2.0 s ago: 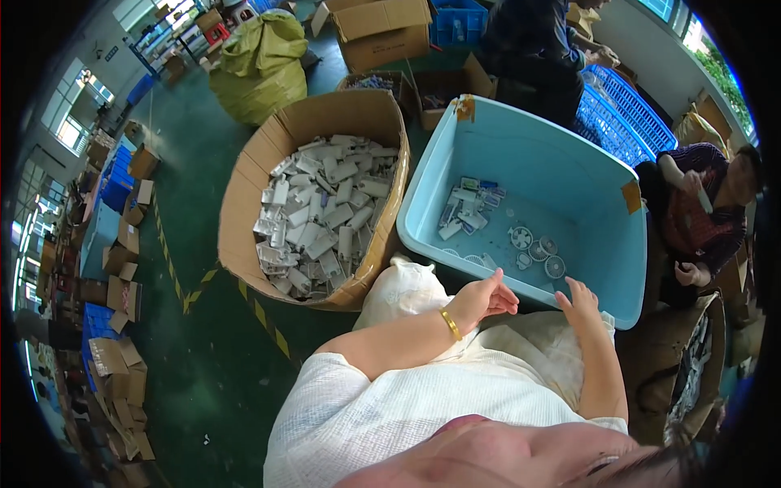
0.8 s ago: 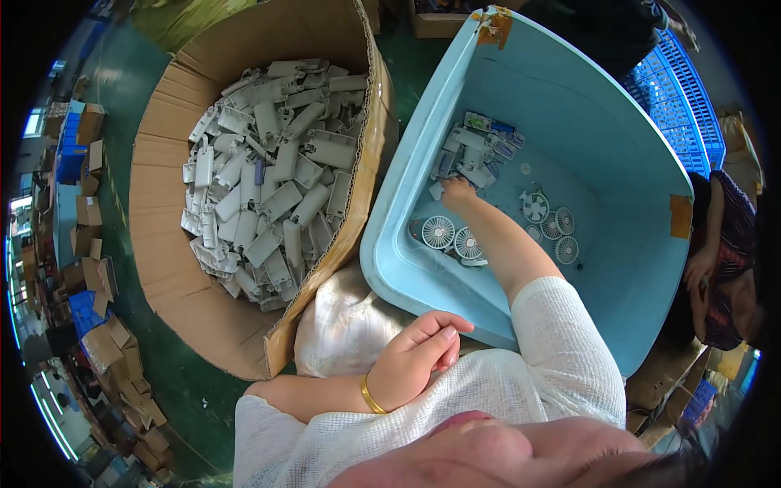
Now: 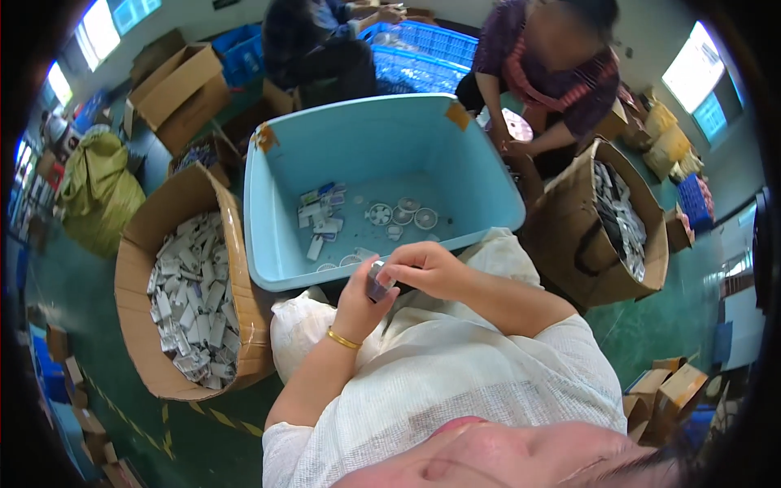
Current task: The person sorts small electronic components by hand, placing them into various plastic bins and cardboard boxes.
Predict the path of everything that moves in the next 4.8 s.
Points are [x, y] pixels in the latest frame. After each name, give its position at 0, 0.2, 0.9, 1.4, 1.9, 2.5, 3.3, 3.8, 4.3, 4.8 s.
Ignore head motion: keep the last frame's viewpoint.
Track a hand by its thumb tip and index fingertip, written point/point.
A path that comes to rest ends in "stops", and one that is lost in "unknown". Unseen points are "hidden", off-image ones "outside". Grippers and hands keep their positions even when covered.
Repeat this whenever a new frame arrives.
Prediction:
white plastic fan handle casing: [377, 281] [394, 275] [488, 254] [588, 243] [569, 272] [569, 272] [540, 236] [548, 229] [557, 257] [451, 318]
purple cylindrical battery: hidden hidden hidden hidden hidden hidden hidden hidden [534, 237] [412, 289]
left hand: [394, 293]/[372, 257] [408, 287]/[401, 268] [414, 281]/[405, 255] [395, 280]/[381, 247] [383, 288]/[373, 250] [385, 301]/[376, 255] [376, 319]/[361, 270] [389, 308]/[369, 267] [442, 295]/[426, 256] [410, 272]/[413, 260]
right hand: [391, 273]/[385, 276] [426, 273]/[424, 247] [498, 259]/[484, 252] [586, 255]/[593, 240] [515, 310]/[525, 317] [512, 315]/[514, 309] [506, 280]/[504, 275] [517, 264]/[515, 261] [551, 226]/[550, 215] [421, 251]/[414, 240]

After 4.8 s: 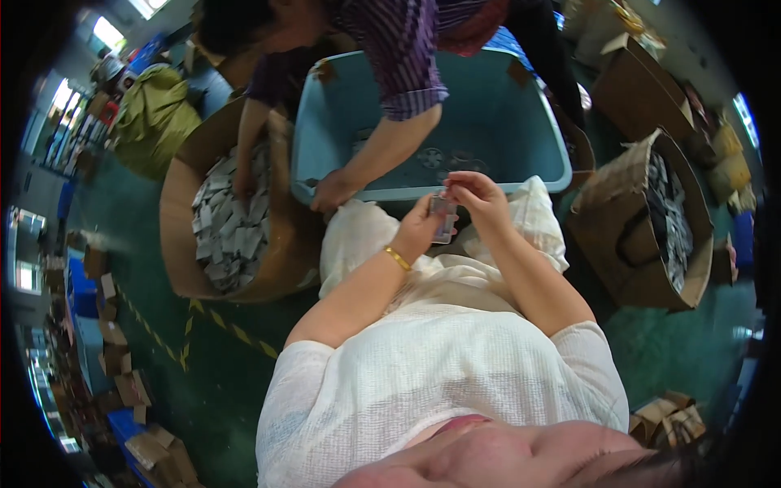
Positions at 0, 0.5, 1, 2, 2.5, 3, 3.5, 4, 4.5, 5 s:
white plastic fan handle casing: [443, 218] [464, 200] [470, 200] [460, 204] [416, 193] [404, 187] [392, 180] hidden hidden hidden
purple cylindrical battery: [442, 224] [434, 218] [433, 215] [448, 206] [488, 179] hidden hidden hidden hidden hidden
left hand: [443, 207]/[449, 198] [430, 198]/[441, 191] [429, 197]/[435, 189] [423, 193]/[438, 197] [386, 182]/[400, 185] unknown
right hand: [456, 187]/[451, 176] [445, 207]/[449, 200] [442, 209]/[444, 212] [447, 206]/[449, 204] [501, 176]/[501, 184] [565, 143]/[579, 137] [525, 161]/[529, 143] [517, 159]/[518, 143] [451, 154]/[446, 143] [405, 189]/[391, 187]

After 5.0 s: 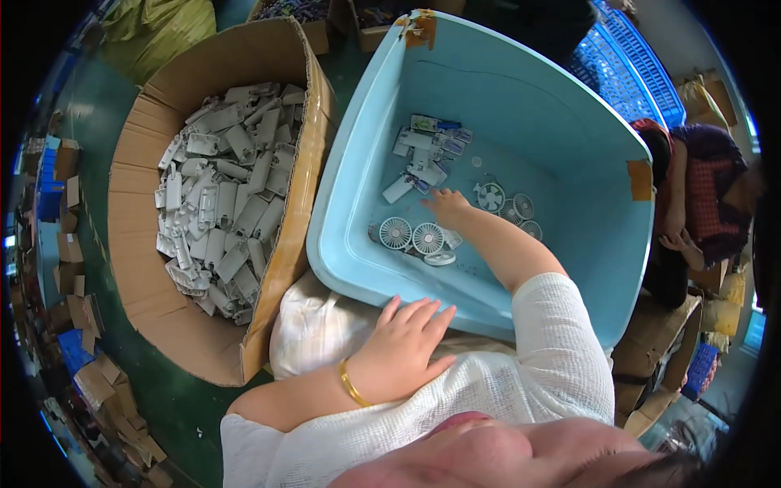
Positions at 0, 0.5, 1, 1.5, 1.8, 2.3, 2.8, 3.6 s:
white plastic fan handle casing: [398, 188] [398, 188] [398, 193] [453, 253] [494, 347] [494, 331] [565, 356] [580, 331]
purple cylindrical battery: hidden hidden hidden [448, 254] [489, 357] hidden hidden hidden
left hand: [448, 361]/[449, 310] [436, 359]/[450, 308] [446, 364]/[452, 315] [452, 325]/[440, 266] [493, 347]/[512, 315] [513, 351]/[519, 332] [487, 304]/[492, 295] [486, 305]/[496, 289]
right hand: [441, 216]/[425, 203] [423, 202]/[418, 195] [422, 200]/[423, 197] [485, 253]/[490, 248] [524, 371]/[532, 363] [485, 385]/[513, 361] [578, 381]/[575, 370] [528, 381]/[531, 382]

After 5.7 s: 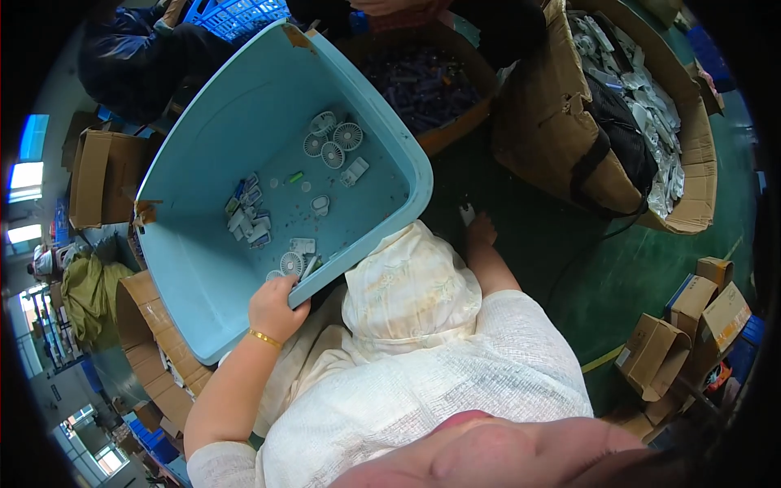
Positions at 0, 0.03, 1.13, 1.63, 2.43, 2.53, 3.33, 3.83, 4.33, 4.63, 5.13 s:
white plastic fan handle casing: [467, 215] [468, 215] [273, 374] [276, 345] [285, 339] [282, 338] [288, 354] [296, 336] [293, 374] [218, 399] [170, 408]
purple cylindrical battery: hidden hidden [304, 337] [300, 321] [305, 313] [305, 312] [303, 314] [317, 312] [326, 333] [410, 268] hidden
left hand: [304, 298]/[297, 281] [304, 297]/[297, 281] [282, 335]/[281, 295] [279, 306]/[291, 295] [292, 300]/[303, 288] [288, 296]/[303, 288] [288, 309]/[312, 307] [300, 303]/[313, 290] [317, 347]/[304, 318] [224, 358]/[237, 344] [170, 387]/[173, 372]
right hand: [467, 228]/[480, 221] [467, 228]/[479, 220] [310, 327]/[300, 339] [301, 323]/[308, 312] [308, 315]/[317, 314] [308, 312]/[318, 312] [308, 320]/[316, 307] [316, 319]/[325, 309] [325, 336]/[338, 337] [410, 272]/[415, 272] [393, 132]/[413, 91]

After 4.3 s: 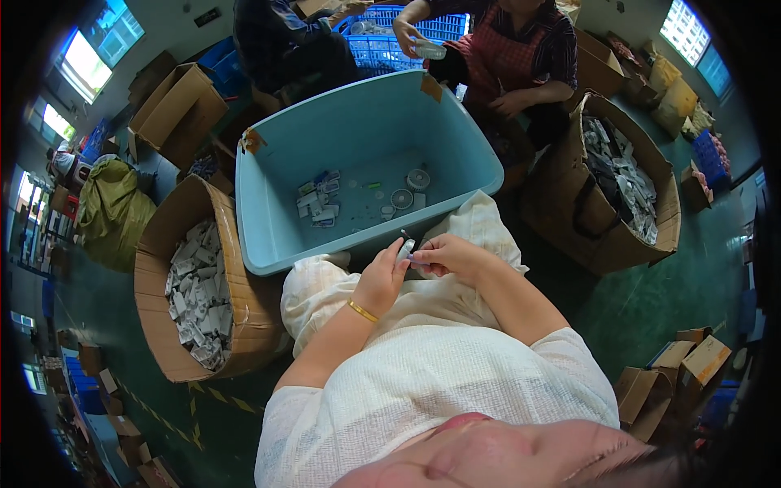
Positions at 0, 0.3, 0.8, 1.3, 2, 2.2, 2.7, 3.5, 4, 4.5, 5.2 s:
white plastic fan handle casing: [404, 251] [303, 267] [200, 286] hidden hidden hidden hidden hidden hidden hidden hidden
white plastic fan handle casing: hidden hidden hidden hidden hidden hidden [344, 216] [344, 216] [510, 201] [525, 251] [525, 251]
purple cylindrical battery: [412, 257] [487, 219] hidden hidden hidden hidden hidden hidden hidden hidden hidden
left hand: [405, 263]/[401, 240] [301, 259]/[313, 258] [192, 284]/[201, 277] [343, 229]/[339, 205] [380, 294]/[378, 264] [357, 283]/[355, 256] [332, 268]/[333, 248] [360, 275]/[355, 254] [364, 257]/[348, 231] [344, 258]/[335, 232] [344, 268]/[322, 242]
right hand: [414, 256]/[418, 266] [488, 218]/[487, 225] [484, 153]/[495, 139] [433, 227]/[430, 208] [370, 225]/[369, 219] [371, 226]/[363, 224] [343, 228]/[335, 220] [334, 204]/[332, 215] [516, 218]/[516, 193] [530, 314]/[536, 306] [508, 255]/[507, 250]

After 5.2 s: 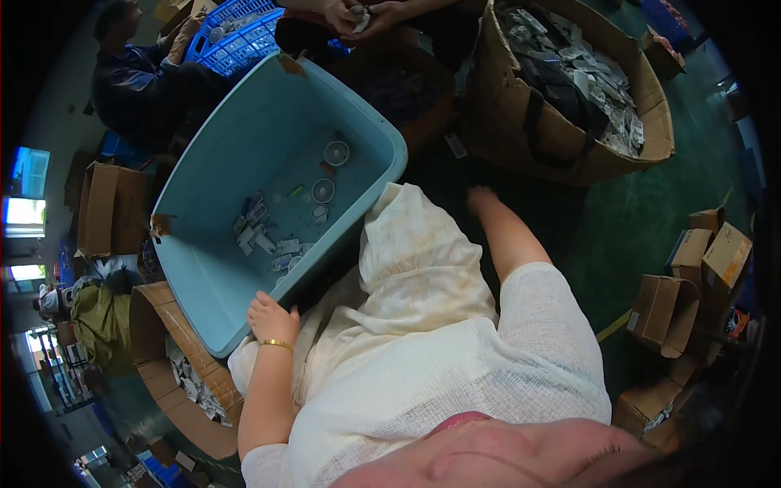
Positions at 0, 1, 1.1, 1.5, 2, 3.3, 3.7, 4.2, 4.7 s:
white plastic fan handle casing: [455, 145] [447, 157] [448, 162] [455, 203] [463, 184] [313, 305] [280, 301] [297, 299] [245, 299]
purple cylindrical battery: hidden hidden hidden hidden hidden [319, 276] [340, 221] [359, 155] hidden
left hand: [292, 308]/[259, 295] [296, 337]/[256, 312] [296, 335]/[256, 310] [297, 320]/[257, 302] [308, 295]/[270, 280] [298, 287]/[313, 274] [267, 290]/[287, 283] [279, 285]/[305, 276] [235, 299]/[241, 284]
right hand: [474, 202]/[472, 195] [459, 167]/[461, 165] [458, 173]/[459, 171] [456, 221]/[460, 219] [469, 176]/[469, 172] [327, 251]/[327, 246] [338, 217]/[344, 214] [354, 141]/[345, 130] [335, 213]/[321, 192]

